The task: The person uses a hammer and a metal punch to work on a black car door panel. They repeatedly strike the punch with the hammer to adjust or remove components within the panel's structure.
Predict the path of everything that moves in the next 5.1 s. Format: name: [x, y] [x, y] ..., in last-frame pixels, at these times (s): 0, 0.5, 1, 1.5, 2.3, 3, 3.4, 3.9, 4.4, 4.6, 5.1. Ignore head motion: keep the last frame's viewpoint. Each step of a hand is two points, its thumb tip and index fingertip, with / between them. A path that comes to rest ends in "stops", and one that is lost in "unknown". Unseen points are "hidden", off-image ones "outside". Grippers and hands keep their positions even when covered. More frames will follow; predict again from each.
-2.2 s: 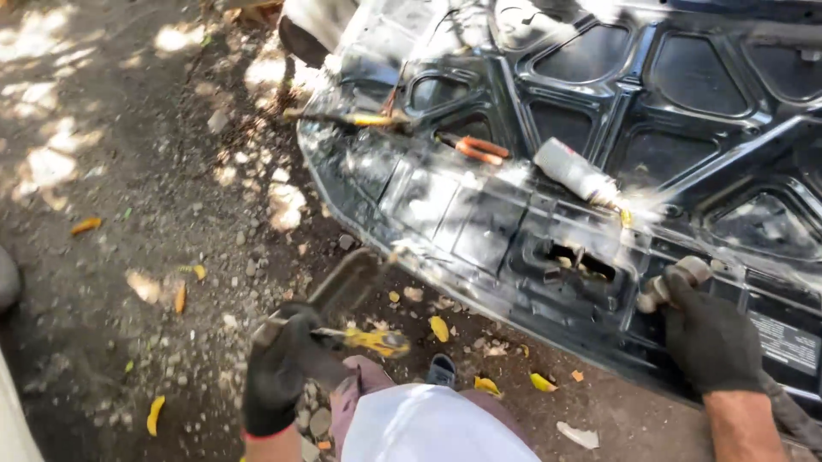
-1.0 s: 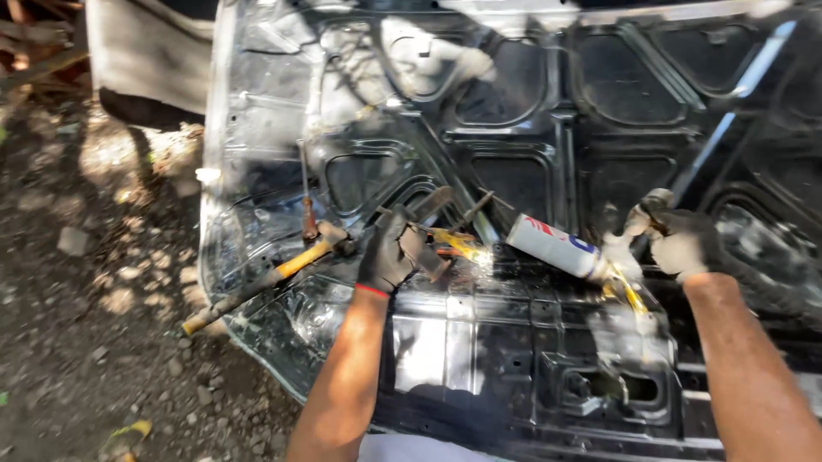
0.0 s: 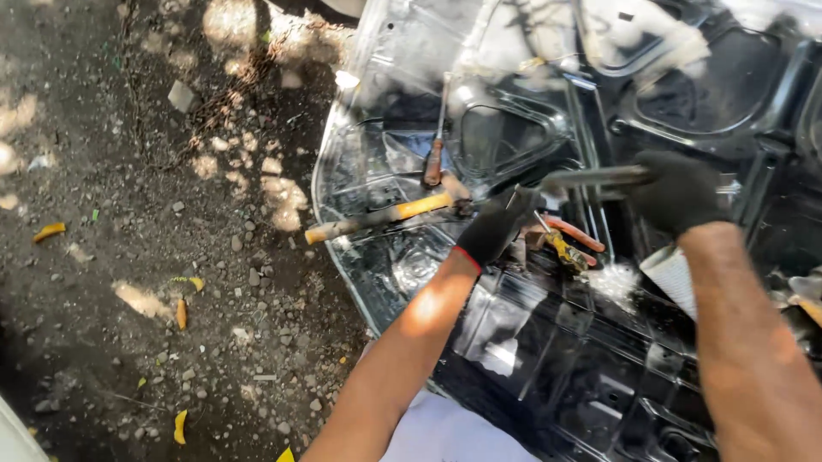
metal C-clamp: [604, 182] [624, 371] outside [333, 441] [384, 421] [419, 386] [404, 373] [398, 362] [394, 364] [394, 359] [387, 350]
left hand: [534, 210]/[541, 198] [509, 190]/[523, 196] [412, 347]/[429, 354] [373, 388]/[389, 384] [402, 376]/[395, 384] [411, 346]/[425, 364] [411, 350]/[420, 361] [405, 344]/[413, 357] [399, 355]/[408, 360] [384, 374]/[395, 369] [383, 362]/[388, 368]
right hand: [620, 181]/[630, 176] [625, 437]/[626, 419] outside [343, 461]/[338, 443] [392, 425]/[414, 416] [427, 380]/[436, 366] [415, 377]/[423, 364] [408, 364]/[418, 348] [395, 362]/[410, 344] [395, 361]/[412, 337] [394, 351]/[404, 333]

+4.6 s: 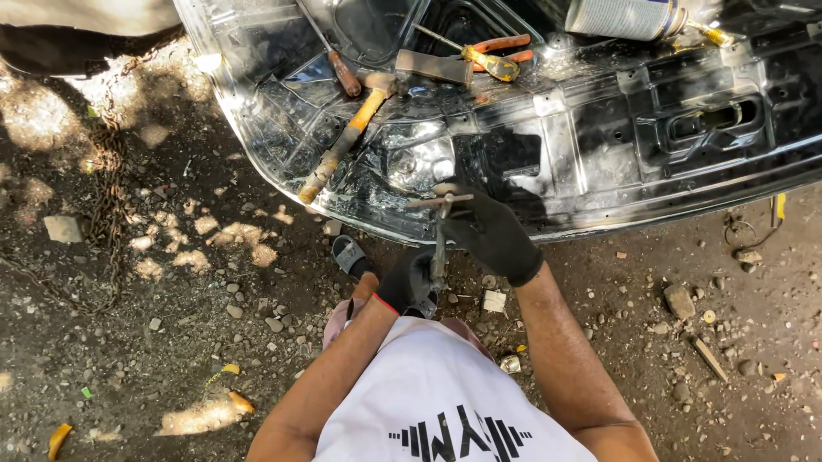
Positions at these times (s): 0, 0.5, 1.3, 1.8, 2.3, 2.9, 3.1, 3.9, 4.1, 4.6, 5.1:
metal C-clamp: [439, 246] [429, 242] stops
left hand: [440, 274]/[445, 264] [432, 264]/[439, 266] [430, 258]/[437, 265] stops
right hand: [444, 230]/[442, 200] [437, 222]/[433, 200] [443, 213]/[441, 188] [439, 212]/[433, 191] [432, 217]/[432, 191] [435, 211]/[432, 198] [435, 214]/[435, 181] [433, 214]/[430, 199] [431, 219]/[429, 198] [432, 219]/[425, 200] [432, 209]/[430, 195]

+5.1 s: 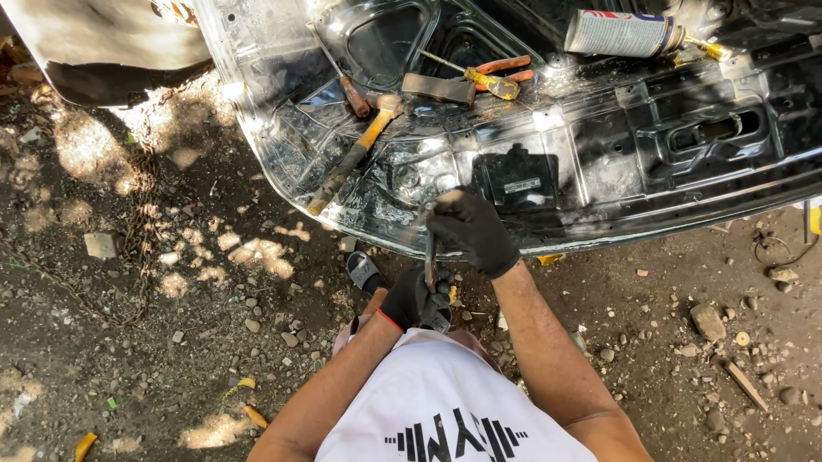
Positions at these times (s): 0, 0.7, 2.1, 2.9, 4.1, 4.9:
metal C-clamp: [430, 254] [432, 255] [430, 254] [437, 253] [438, 262] [447, 257]
left hand: [435, 265]/[446, 273] [434, 262]/[449, 266] [433, 260]/[447, 263] [432, 271]/[445, 271] [446, 282]/[430, 253] [460, 275]/[459, 268]
right hand: [433, 221]/[431, 207] [427, 223]/[421, 217] [425, 215]/[419, 205] [439, 213]/[435, 212] [431, 218]/[420, 216] [430, 220]/[405, 222]

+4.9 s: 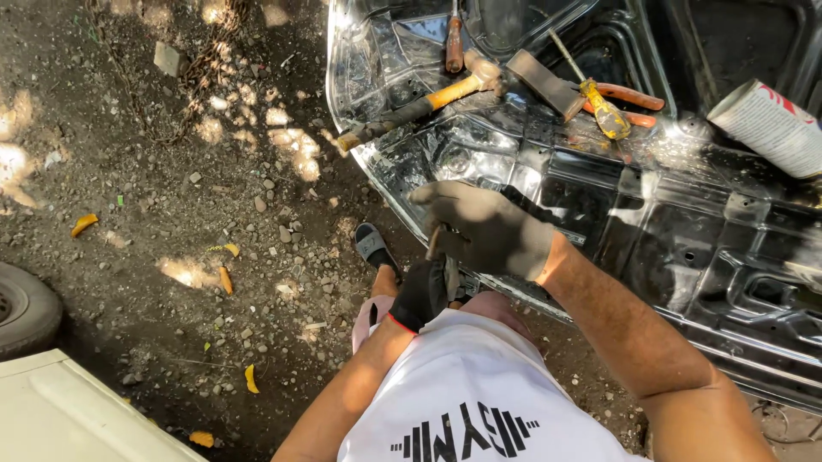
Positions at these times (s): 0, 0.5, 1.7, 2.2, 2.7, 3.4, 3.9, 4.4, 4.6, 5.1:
metal C-clamp: [443, 257] [473, 263] [474, 255] [477, 243] [478, 248] [466, 247] [480, 252] [476, 268] [474, 271] [471, 259]
left hand: [450, 276]/[452, 269] [450, 251]/[468, 236] [443, 245]/[472, 256] [443, 240]/[470, 253] [444, 242]/[465, 254] [468, 259]/[475, 254] [471, 256]/[483, 256] [450, 262]/[471, 251] [461, 279]/[464, 259] [449, 265]/[460, 268]
right hand: [441, 217]/[417, 204] [500, 245]/[440, 195] [441, 192]/[428, 179] [475, 203]/[449, 174] [464, 202]/[496, 206] [459, 208]/[450, 183] [475, 221]/[460, 203] [477, 251]/[453, 228] [460, 259]/[458, 239] [482, 231]/[452, 208]

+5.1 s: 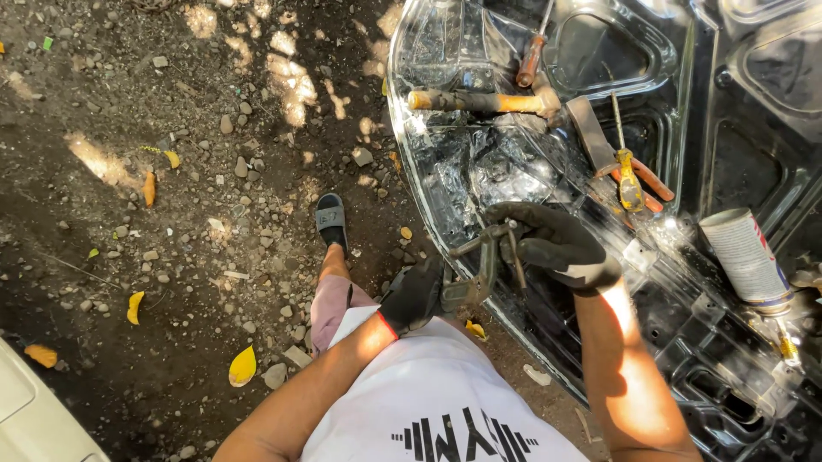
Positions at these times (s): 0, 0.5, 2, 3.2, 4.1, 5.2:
metal C-clamp: [479, 267] [482, 266] [478, 256] [477, 252] [486, 256] [498, 283]
left hand: [442, 265]/[449, 271] [442, 261]/[444, 280] [442, 292]/[444, 262] [442, 287]/[448, 290] [452, 286]/[457, 297] [472, 299]/[476, 303]
right hand: [527, 247]/[499, 212] [503, 226]/[512, 212] [521, 208]/[536, 230] [465, 250]/[534, 216] [514, 254]/[529, 230] [515, 267]/[524, 252]

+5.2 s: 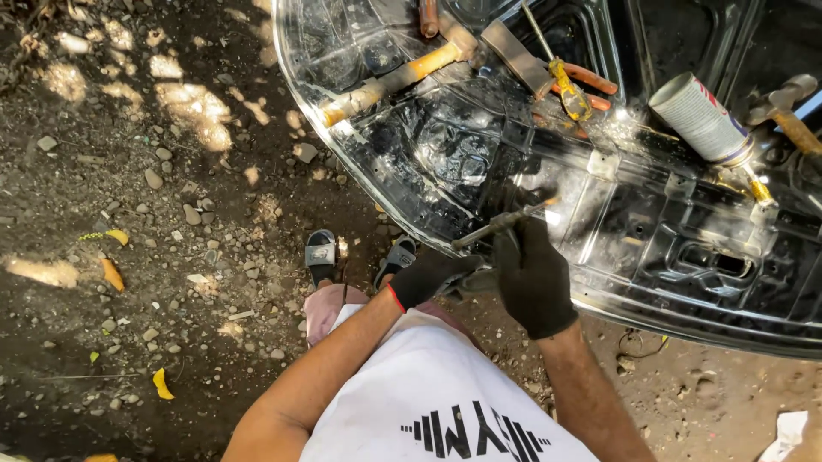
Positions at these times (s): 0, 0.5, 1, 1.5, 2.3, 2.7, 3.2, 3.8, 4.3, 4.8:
metal C-clamp: [488, 246] [493, 240] [493, 251] [493, 246] [495, 243] [500, 250] [507, 241] stops
left hand: [470, 264]/[475, 264] [477, 257]/[481, 257] [477, 256]/[484, 259] [476, 254]/[485, 252] [477, 267]/[484, 259] [475, 260]/[484, 268] [485, 285]/[486, 258] [480, 283]/[481, 265] [483, 282]/[474, 274] [431, 264]/[431, 249]
right hand: [499, 236]/[502, 217] [503, 224]/[527, 189] [499, 202]/[502, 198] [495, 195]/[484, 199] [473, 254]/[499, 207] [454, 188]/[475, 191] [471, 170]/[452, 171] [511, 201]/[502, 155] [503, 206]/[538, 221] [572, 229]/[588, 217]

